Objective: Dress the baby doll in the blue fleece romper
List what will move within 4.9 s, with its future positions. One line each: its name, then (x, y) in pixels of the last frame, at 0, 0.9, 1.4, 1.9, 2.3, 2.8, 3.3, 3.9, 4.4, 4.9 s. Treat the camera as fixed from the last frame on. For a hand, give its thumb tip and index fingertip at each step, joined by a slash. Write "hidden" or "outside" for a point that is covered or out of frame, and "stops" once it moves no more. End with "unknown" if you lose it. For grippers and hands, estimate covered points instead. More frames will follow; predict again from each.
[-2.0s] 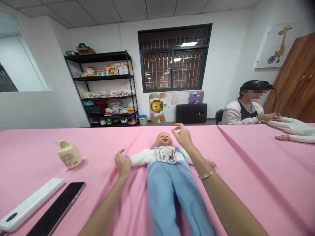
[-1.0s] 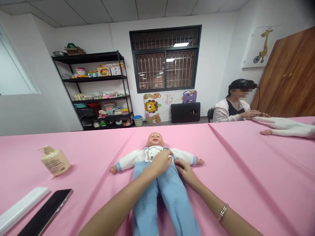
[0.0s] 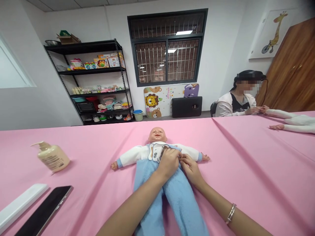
left hand: (176, 156)/(182, 158) (175, 156)/(177, 153) (175, 153)/(180, 152) (173, 153)/(177, 149) (174, 161)/(177, 156) (179, 163)/(184, 157) (191, 177)/(192, 171) (159, 150)/(157, 150) (148, 154)/(145, 159) (144, 159)/(143, 159)
right hand: (180, 161)/(176, 162) (185, 158)/(184, 157) (190, 146)/(191, 139) (175, 162)/(172, 147) (180, 154)/(177, 152) (182, 153)/(182, 154) unknown

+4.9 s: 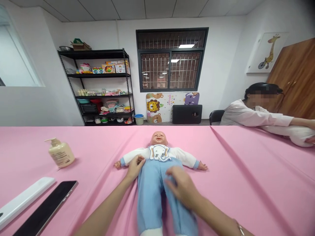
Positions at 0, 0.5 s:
right hand: (167, 182)/(166, 177) (142, 234)/(151, 234)

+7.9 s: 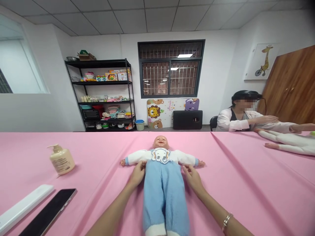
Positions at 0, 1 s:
right hand: (184, 167)/(183, 167) (153, 235)/(158, 235)

